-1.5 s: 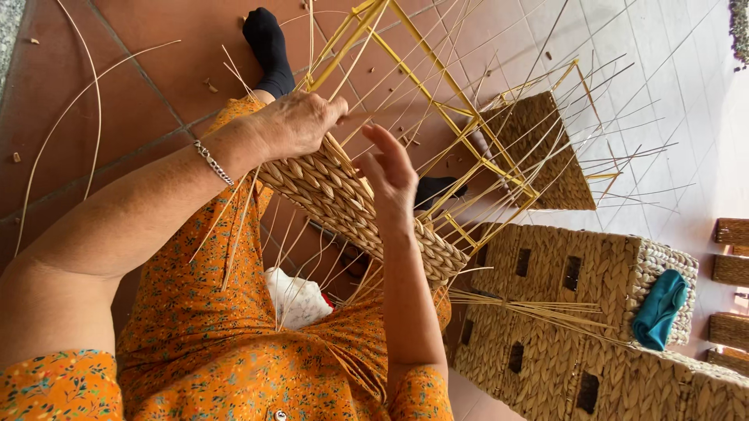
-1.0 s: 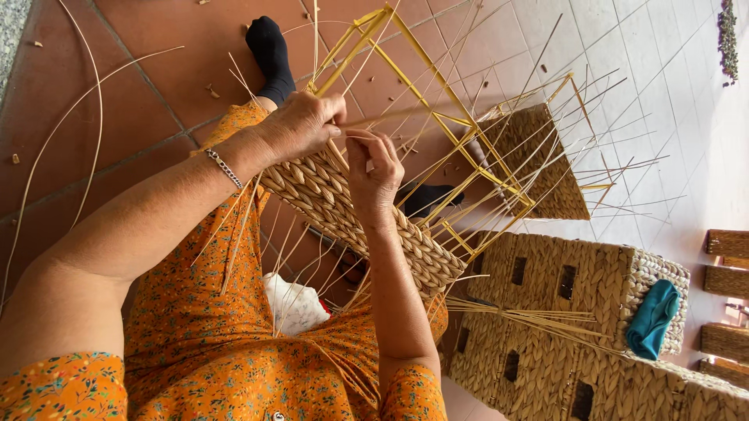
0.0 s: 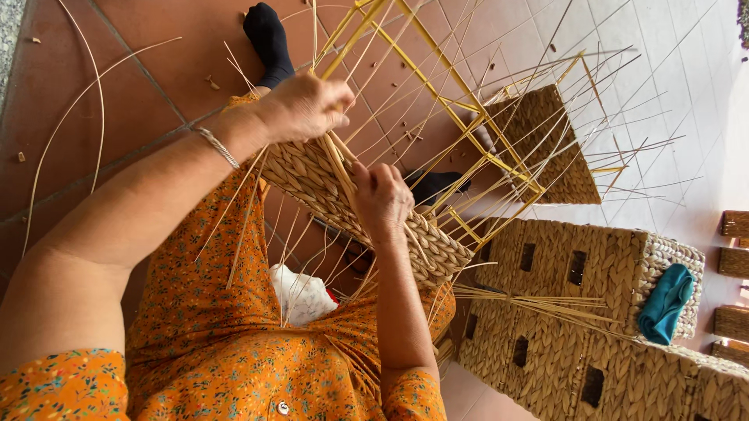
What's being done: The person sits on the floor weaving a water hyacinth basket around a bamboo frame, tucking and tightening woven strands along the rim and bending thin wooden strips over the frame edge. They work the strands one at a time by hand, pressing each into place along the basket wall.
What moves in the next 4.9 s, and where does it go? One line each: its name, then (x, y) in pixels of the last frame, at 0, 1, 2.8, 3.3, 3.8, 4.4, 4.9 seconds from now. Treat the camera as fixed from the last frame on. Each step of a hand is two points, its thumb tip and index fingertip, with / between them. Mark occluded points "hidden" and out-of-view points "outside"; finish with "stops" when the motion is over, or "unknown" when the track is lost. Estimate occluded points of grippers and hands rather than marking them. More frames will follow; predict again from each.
dried water hyacinth strand: hidden hidden (401, 338) (439, 221) (419, 272) (413, 248) (423, 245)
left hand: (350, 120)/(349, 102) (311, 110)/(305, 114) unknown
right hand: (359, 166)/(372, 183) (381, 179)/(395, 190) (421, 311)/(421, 306) (439, 232)/(448, 230) (329, 139)/(339, 143) (330, 142)/(337, 137) (341, 192)/(355, 178)

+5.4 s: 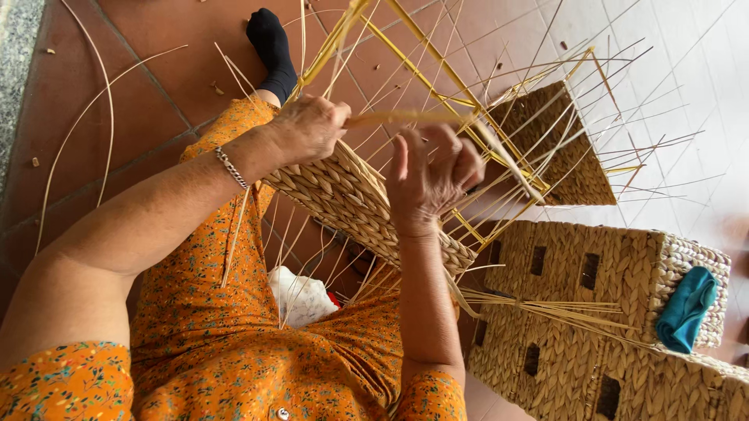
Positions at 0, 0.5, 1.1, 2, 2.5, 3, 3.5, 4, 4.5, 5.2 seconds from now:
dried water hyacinth strand: (445, 275) (427, 259) (432, 272) hidden hidden hidden hidden hidden hidden hidden
left hand: (342, 127)/(338, 125) (343, 117)/(338, 102) (347, 132)/(339, 127) (332, 78)/(332, 97) (340, 136)/(339, 133) (345, 129)/(344, 125) (354, 133)/(351, 137) (357, 133)/(352, 134) (357, 140)/(353, 126) (347, 159)/(343, 150)
right hand: (395, 138)/(403, 135) (355, 129)/(353, 119) (362, 150)/(364, 138) (513, 179)/(523, 153) (420, 178)/(424, 171) (355, 160)/(372, 173) (362, 203)/(375, 198) (385, 148)/(392, 144) (366, 151)/(367, 139) (369, 156)/(386, 167)

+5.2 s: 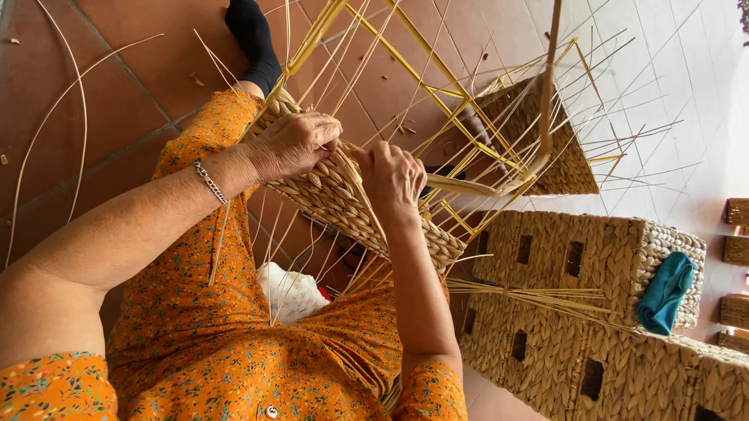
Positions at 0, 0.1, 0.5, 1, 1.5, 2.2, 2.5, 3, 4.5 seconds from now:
left hand: (335, 152)/(330, 143) (335, 150)/(331, 142) (344, 126)/(347, 119) (353, 123)/(357, 117) (332, 156)/(350, 155) (349, 134)/(344, 124) (358, 136)/(354, 127) (358, 151)/(358, 147) (349, 145)/(347, 143)
right hand: (357, 148)/(374, 159) (355, 146)/(375, 158) (374, 185)/(386, 204) (413, 218)/(427, 213) (370, 198)/(373, 191) (373, 141)/(382, 126) (366, 149)/(369, 144) (370, 157)/(383, 138) (362, 190)/(374, 205)

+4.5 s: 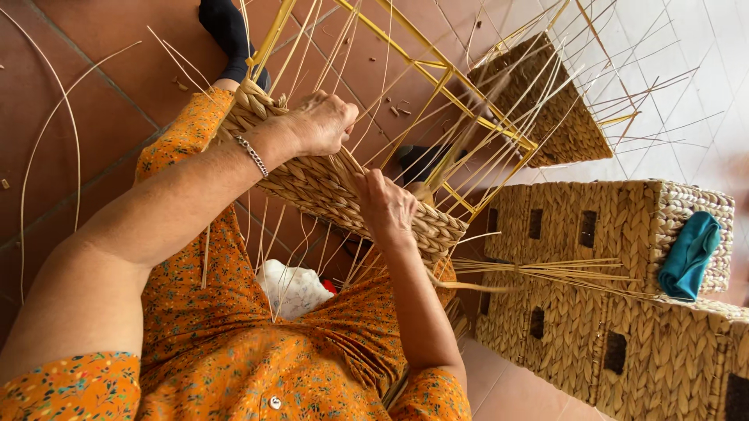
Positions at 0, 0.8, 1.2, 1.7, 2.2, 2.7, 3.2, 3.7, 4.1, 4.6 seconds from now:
left hand: (342, 134)/(340, 132) (347, 129)/(349, 133) (338, 143)/(340, 147) (350, 130)/(347, 125) (356, 138)/(350, 126) (358, 151)/(351, 144) (340, 145)/(347, 145) (353, 124)/(362, 118) (346, 128)/(367, 104) (354, 153)/(365, 156)
right hand: (359, 179)/(374, 193) (374, 192)/(378, 187) (386, 189)/(388, 190) (377, 131)/(386, 116) (384, 145)/(386, 136) (370, 141)/(376, 124) (363, 148)/(390, 156) (392, 187)/(404, 211) (464, 233)/(483, 238) (376, 202)/(388, 198)

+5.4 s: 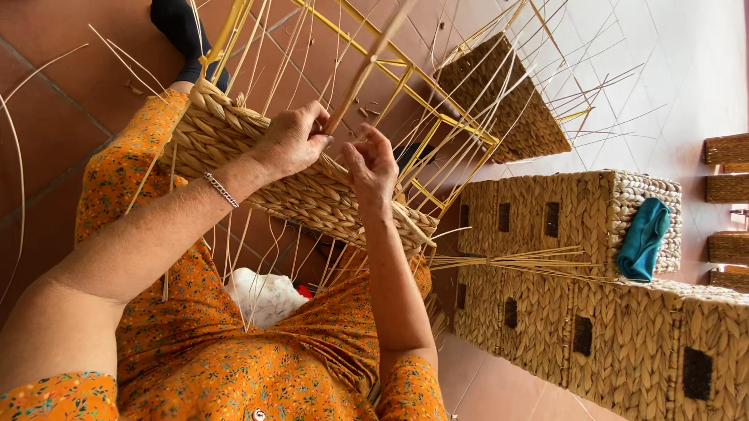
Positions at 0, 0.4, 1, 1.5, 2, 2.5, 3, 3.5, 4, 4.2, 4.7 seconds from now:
partly woven water hyacinth basket on yellow frame: (304, 187) (301, 195) (302, 198) (298, 197) (293, 196) (291, 199) (298, 181) (295, 183) (288, 175) (283, 174) (280, 170)
left hand: (331, 140)/(327, 127) (338, 161)/(341, 152) (331, 151)/(328, 147) (323, 136)/(342, 115) (324, 153)/(342, 150) (346, 162)/(345, 157) (346, 150)/(347, 141) (318, 128)/(331, 126) (206, 59)/(200, 75) (207, 57)/(193, 77) (201, 57)/(184, 83)
right hand: (346, 149)/(358, 132) (340, 157)/(349, 145) (340, 164)/(359, 177) (414, 211)/(427, 223) (365, 223)/(375, 209) (426, 175)/(428, 176) (370, 131)/(371, 111) (407, 141)/(400, 149) (419, 189)/(410, 189) (425, 199)/(415, 216) (426, 209)/(415, 214)

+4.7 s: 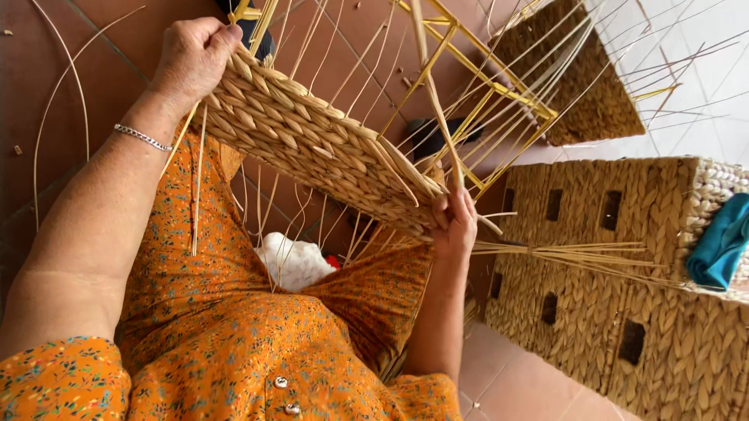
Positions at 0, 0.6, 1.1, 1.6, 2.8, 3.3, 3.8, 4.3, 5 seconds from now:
partly woven water hyacinth basket on yellow frame: (316, 140) (320, 145) (309, 153) (310, 156) (331, 170) (320, 156) (322, 169) (325, 163) (328, 158)
left hand: (244, 22)/(229, 48) (225, 22)/(215, 44) (195, 13)/(200, 38) (192, 33)/(198, 59) (341, 127)/(352, 126) (390, 131)/(381, 128) (361, 160)/(388, 141) (376, 142)/(380, 138) (373, 143)/(381, 140)
right hand: (464, 191)/(452, 195) (496, 232)/(483, 233) (528, 246)/(513, 237) (492, 217)/(478, 232) (406, 180)/(415, 175) (391, 181)/(400, 176) (405, 166)/(402, 157) (395, 150)/(402, 133) (382, 147)/(387, 139)

